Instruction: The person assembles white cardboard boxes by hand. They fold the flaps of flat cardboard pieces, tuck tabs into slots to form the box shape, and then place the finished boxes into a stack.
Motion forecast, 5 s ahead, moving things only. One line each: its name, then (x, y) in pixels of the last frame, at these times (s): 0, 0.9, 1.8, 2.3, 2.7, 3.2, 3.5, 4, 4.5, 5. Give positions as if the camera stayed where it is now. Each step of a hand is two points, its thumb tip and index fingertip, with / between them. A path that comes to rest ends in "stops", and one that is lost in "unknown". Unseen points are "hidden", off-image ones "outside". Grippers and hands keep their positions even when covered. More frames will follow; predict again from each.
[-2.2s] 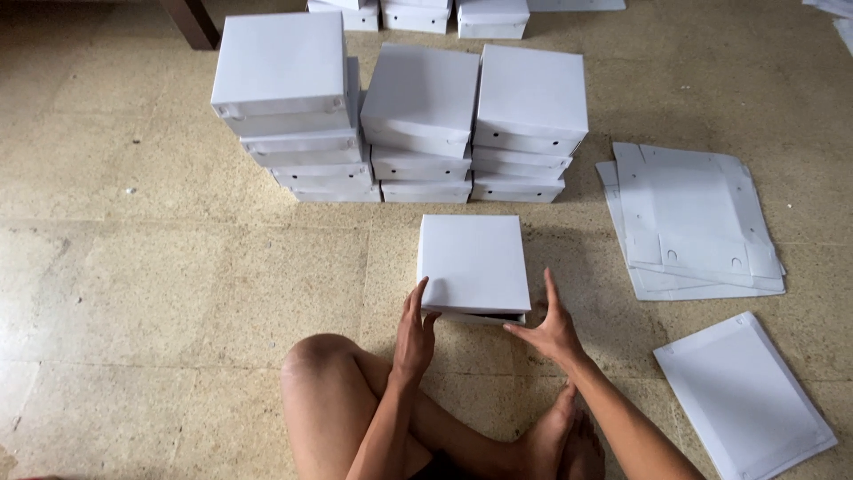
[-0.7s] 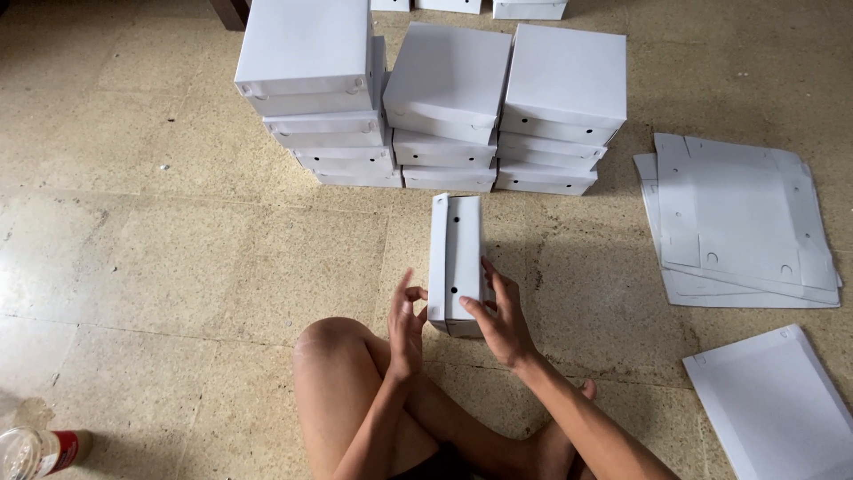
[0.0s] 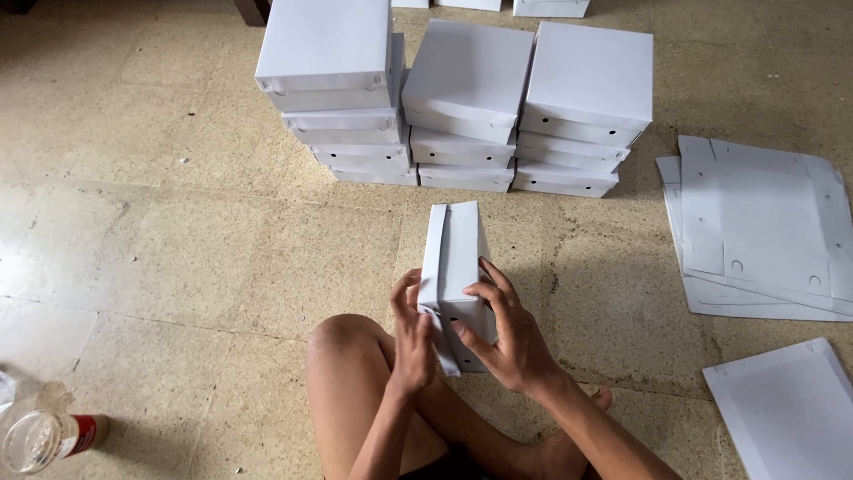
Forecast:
white lidded cardboard box: (454, 280) (457, 282) (473, 329) (483, 314) (477, 270) (531, 21) (466, 56) (456, 70) stops
white foldable cardboard box blank: (766, 223) (766, 223) (766, 223) (766, 223) (766, 223) (766, 223) (766, 223) (766, 223) (766, 223) (789, 220)
left hand: (425, 313)/(417, 278) (424, 317)/(422, 278) (467, 312)/(429, 265) (500, 330)/(457, 269) (515, 349)/(483, 289) (441, 82)/(489, 35) (461, 100)/(475, 42) (618, 203)/(645, 181) (714, 287)/(735, 259) (728, 261)/(720, 271)
right hand: (457, 328)/(466, 290) (485, 325)/(504, 275) (492, 289)/(507, 257) (488, 298)/(497, 279) (487, 299)/(515, 263) (619, 53)/(612, 44) (525, 65)/(524, 89) (736, 225)/(770, 214) (745, 295)/(780, 278) (773, 305)/(843, 292)

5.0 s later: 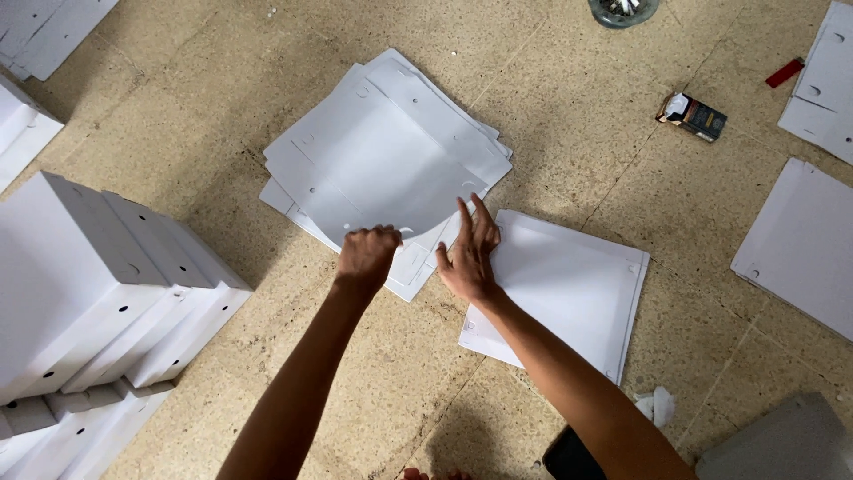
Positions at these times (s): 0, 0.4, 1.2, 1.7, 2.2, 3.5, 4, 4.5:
white foldable cardboard box blank: (380, 167) (370, 180) outside outside outside outside outside outside
left hand: (389, 237)/(394, 250) (231, 361)/(155, 355) outside outside outside outside outside outside
right hand: (442, 244)/(456, 199) (413, 176)/(385, 160) (384, 456)/(388, 395) (420, 421)/(405, 407) (396, 456)/(377, 422) outside/(362, 469) outside (364, 477)/(351, 438)

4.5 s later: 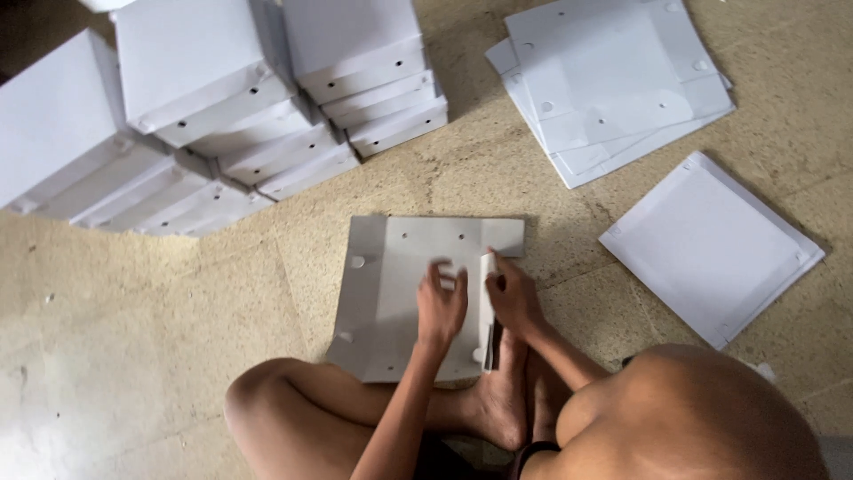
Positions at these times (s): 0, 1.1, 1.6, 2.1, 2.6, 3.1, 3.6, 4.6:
white foldable cardboard box blank: (424, 296) (404, 314) (404, 308) (404, 303) (394, 279) (370, 310) (261, 338) (353, 282)
left hand: (463, 268)/(451, 264) (459, 294)/(459, 267) (453, 267)/(461, 258) (465, 265)/(457, 253) (483, 286)/(483, 273) (390, 389)/(368, 364) (326, 437)/(314, 456) (379, 345)/(372, 337)
right hand: (490, 274)/(488, 248) (479, 273)/(477, 267) (474, 265)/(473, 262) (467, 271)/(468, 264) (493, 277)/(481, 273) (431, 318)/(449, 300) (640, 394)/(627, 341) (656, 281)/(644, 285)

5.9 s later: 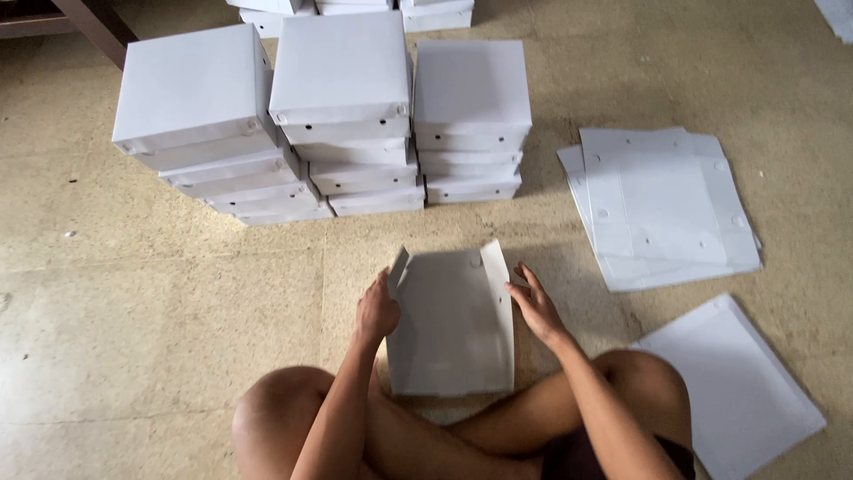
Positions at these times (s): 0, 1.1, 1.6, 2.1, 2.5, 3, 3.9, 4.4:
white foldable cardboard box blank: (450, 323) (469, 301) (435, 330) (424, 323) (424, 316) (424, 312) (419, 308) (416, 312)
left hand: (387, 307)/(386, 272) (439, 313)/(436, 279) (483, 394)/(485, 354) (476, 381)/(474, 356) (475, 362)/(474, 356) (475, 352)/(474, 347) (468, 350)/(475, 342) (473, 359)/(473, 348)
right hand: (506, 282)/(522, 265) (528, 283)/(524, 290) (480, 372)/(486, 356) (463, 368)/(476, 348) (486, 352)/(488, 345) (495, 346)/(490, 338) (490, 349)/(486, 346) (480, 362)/(474, 354)

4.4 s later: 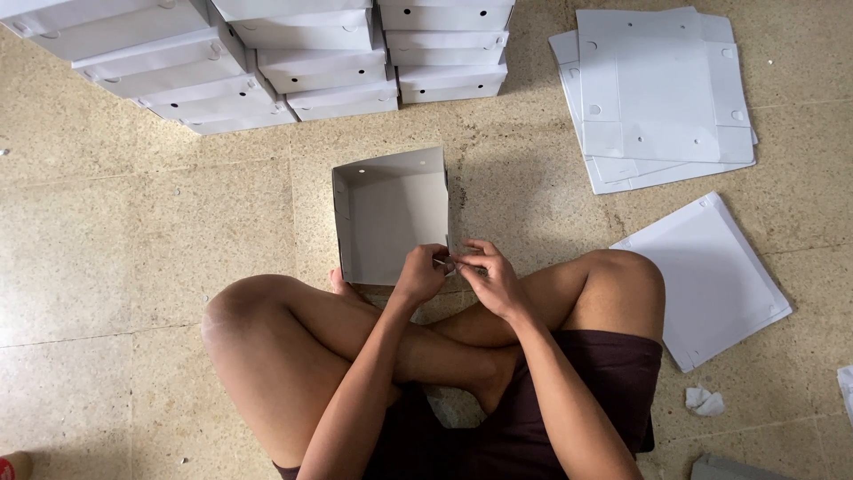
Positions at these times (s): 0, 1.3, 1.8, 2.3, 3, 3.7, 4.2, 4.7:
white foldable cardboard box blank: (392, 219) (421, 231) (418, 230) (419, 230) (421, 228) (423, 225) (410, 219) (418, 234)
left hand: (453, 264)/(453, 255) (464, 197)/(469, 179) (463, 188)/(466, 184) (459, 196)/(467, 193) (466, 195)/(469, 183) (470, 192)/(478, 188) (465, 182)/(467, 183) (498, 244)/(492, 229)
right hand: (459, 265)/(452, 258) (486, 197)/(482, 202) (481, 197)/(480, 204) (478, 194)/(478, 199) (480, 198)/(483, 207) (479, 192)/(481, 193) (457, 233)/(460, 181) (503, 262)/(511, 211)

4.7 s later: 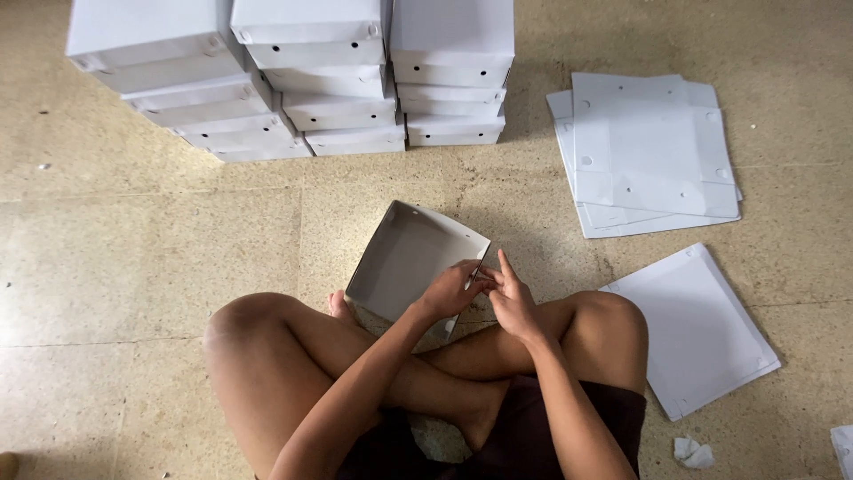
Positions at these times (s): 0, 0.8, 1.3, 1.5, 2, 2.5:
white foldable cardboard box blank: (414, 267) (435, 230) (435, 229) (433, 228) (423, 221) (434, 231)
left hand: (488, 280)/(484, 267) (395, 285)/(402, 266) (407, 280)/(396, 238) (404, 274)/(392, 235) (380, 262)/(379, 237) (405, 273)/(398, 264)
right hand: (494, 299)/(503, 250) (465, 286)/(474, 271) (451, 286)/(475, 247) (453, 292)/(475, 254) (459, 288)/(496, 243) (457, 272)/(477, 264)

